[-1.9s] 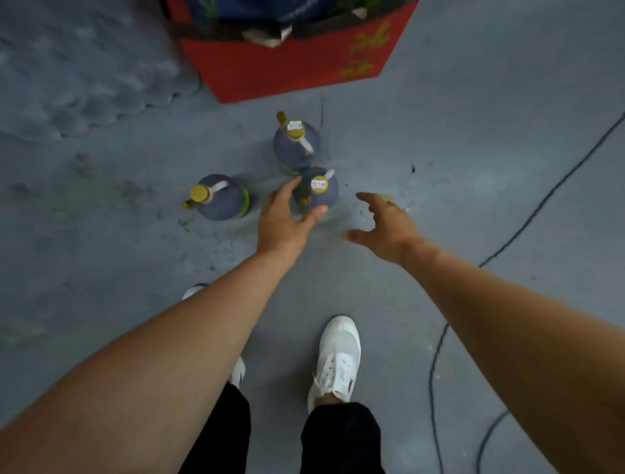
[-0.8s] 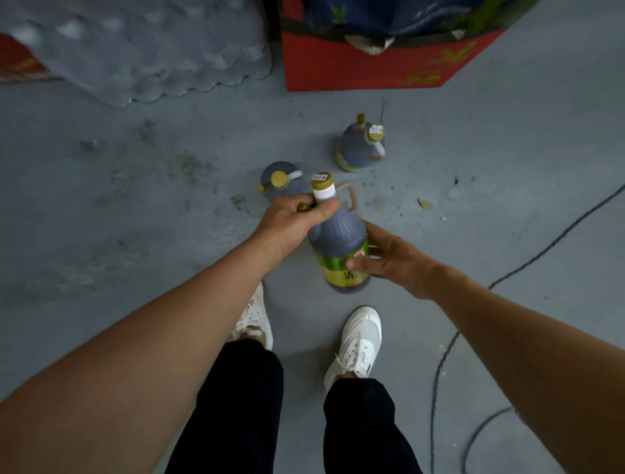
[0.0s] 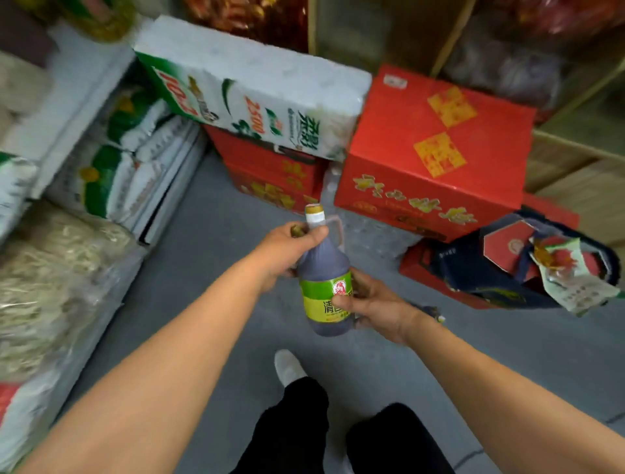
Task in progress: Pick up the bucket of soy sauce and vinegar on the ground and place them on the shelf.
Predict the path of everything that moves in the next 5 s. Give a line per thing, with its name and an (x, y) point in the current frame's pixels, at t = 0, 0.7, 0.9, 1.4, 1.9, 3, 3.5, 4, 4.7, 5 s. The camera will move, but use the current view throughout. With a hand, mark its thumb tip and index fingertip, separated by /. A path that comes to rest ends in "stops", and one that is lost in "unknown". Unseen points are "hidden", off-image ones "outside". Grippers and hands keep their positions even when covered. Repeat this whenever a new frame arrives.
small spouted vinegar bottle: (324, 277) outside outside outside outside outside outside outside outside outside
left hand: (330, 233)/(324, 237) outside outside outside outside outside unknown
right hand: (332, 305)/(333, 277) outside outside outside outside outside outside outside outside outside

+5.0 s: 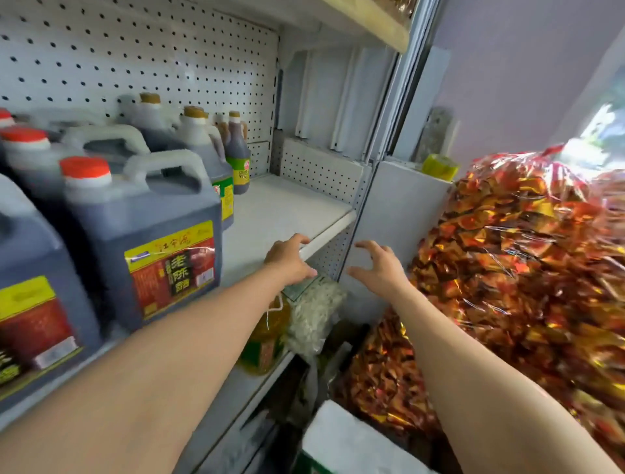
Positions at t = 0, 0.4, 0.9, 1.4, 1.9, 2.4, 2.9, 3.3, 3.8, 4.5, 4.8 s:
left hand: (316, 270)/(306, 239) (381, 410)/(368, 352) outside unknown
right hand: (345, 267)/(354, 243) (429, 427)/(449, 381) outside unknown

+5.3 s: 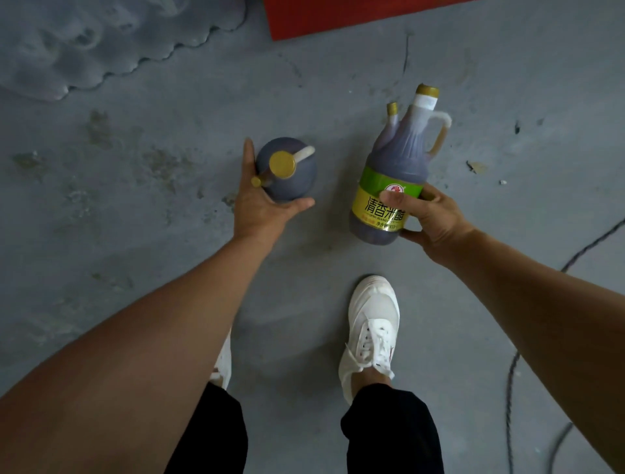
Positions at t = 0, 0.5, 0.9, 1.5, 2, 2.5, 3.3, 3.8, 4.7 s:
small spouted vinegar bottle: (394, 174) (371, 187) (357, 191) (170, 244) hidden hidden hidden hidden hidden
small spouted vinegar bottle: (285, 170) (286, 161) (267, 151) outside hidden hidden hidden hidden hidden
left hand: (312, 206)/(253, 150) (308, 189)/(267, 145) (299, 173)/(260, 142) outside unknown
right hand: (382, 199)/(385, 182) (357, 212)/(363, 197) (340, 214)/(350, 200) (145, 313)/(195, 251) unknown

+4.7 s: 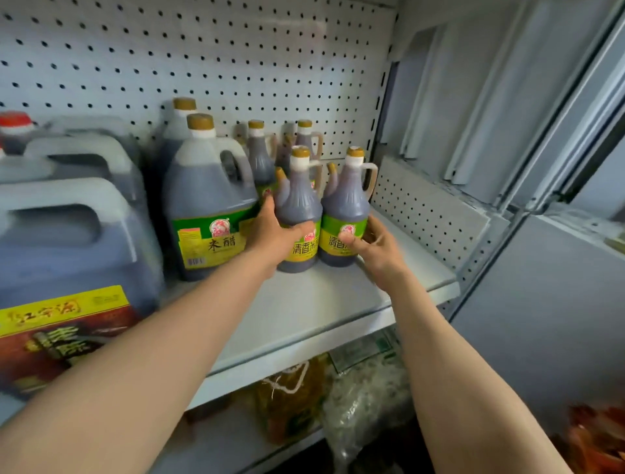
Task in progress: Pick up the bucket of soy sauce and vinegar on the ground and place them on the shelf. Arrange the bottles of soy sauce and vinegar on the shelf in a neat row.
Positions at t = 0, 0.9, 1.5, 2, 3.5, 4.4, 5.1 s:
small spouted vinegar bottle: (345, 213) (328, 192) (329, 192) (341, 177) stops
small spouted vinegar bottle: (298, 212) (294, 195) (291, 187) (274, 196) stops
left hand: (317, 224)/(279, 192) (310, 207)/(274, 180) (310, 205)/(265, 186) (226, 252)/(170, 250) (213, 210)/(170, 201) (159, 68)/(168, 124) (186, 125)/(179, 145)
right hand: (338, 235)/(348, 217) (327, 216)/(337, 204) (328, 211)/(338, 204) (269, 237)/(266, 229) (259, 207)/(256, 195) (177, 104)/(193, 102) (187, 98)/(190, 112)

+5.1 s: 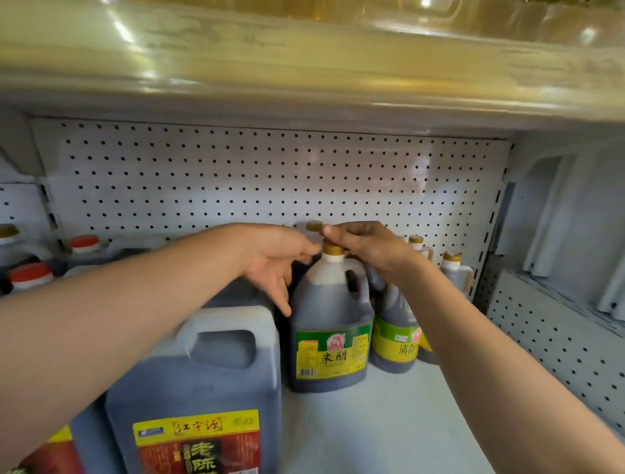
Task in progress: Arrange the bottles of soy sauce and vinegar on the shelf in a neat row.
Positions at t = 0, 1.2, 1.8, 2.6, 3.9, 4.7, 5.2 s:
square red-capped vinegar jug: (195, 401) (195, 401) (195, 401) (195, 401) (200, 407) (214, 385) (207, 397)
left hand: (319, 249)/(306, 261) (317, 241)/(308, 238) (135, 315)/(144, 256) (206, 247)/(201, 260) (163, 418)/(136, 358) (180, 448)/(149, 404) (172, 236)/(178, 245)
right hand: (325, 229)/(323, 238) (327, 243)/(341, 226) (239, 351)/(279, 304) (226, 257)/(235, 256) (259, 414)/(260, 385) (244, 439)/(263, 412) (282, 274)/(264, 283)

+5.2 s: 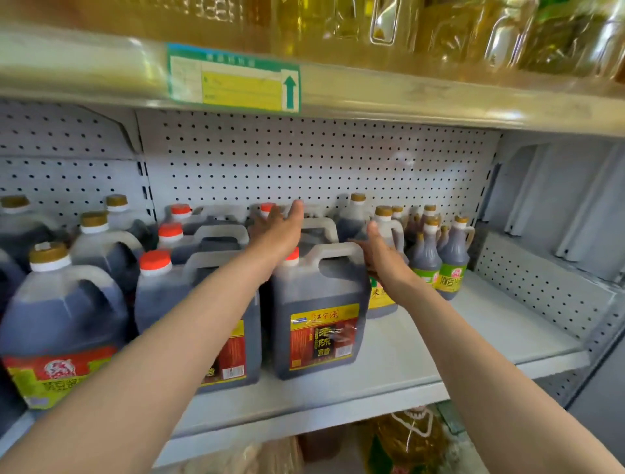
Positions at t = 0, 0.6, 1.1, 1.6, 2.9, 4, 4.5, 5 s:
square red-capped vinegar jug: (200, 323) (200, 323) (200, 323) (200, 323) (212, 324) (219, 326) stops
left hand: (297, 200)/(281, 208) (309, 198)/(286, 222) (305, 183)/(290, 199) (139, 303)/(135, 268) (152, 401)/(145, 365) (198, 220)/(189, 217) (193, 196)/(195, 224) (187, 191)/(187, 215)
right hand: (369, 226)/(346, 235) (365, 224)/(337, 257) (377, 214)/(355, 232) (294, 309)/(282, 306) (260, 366)/(244, 363) (220, 211)/(228, 229) (211, 197)/(227, 221) (233, 174)/(240, 202)

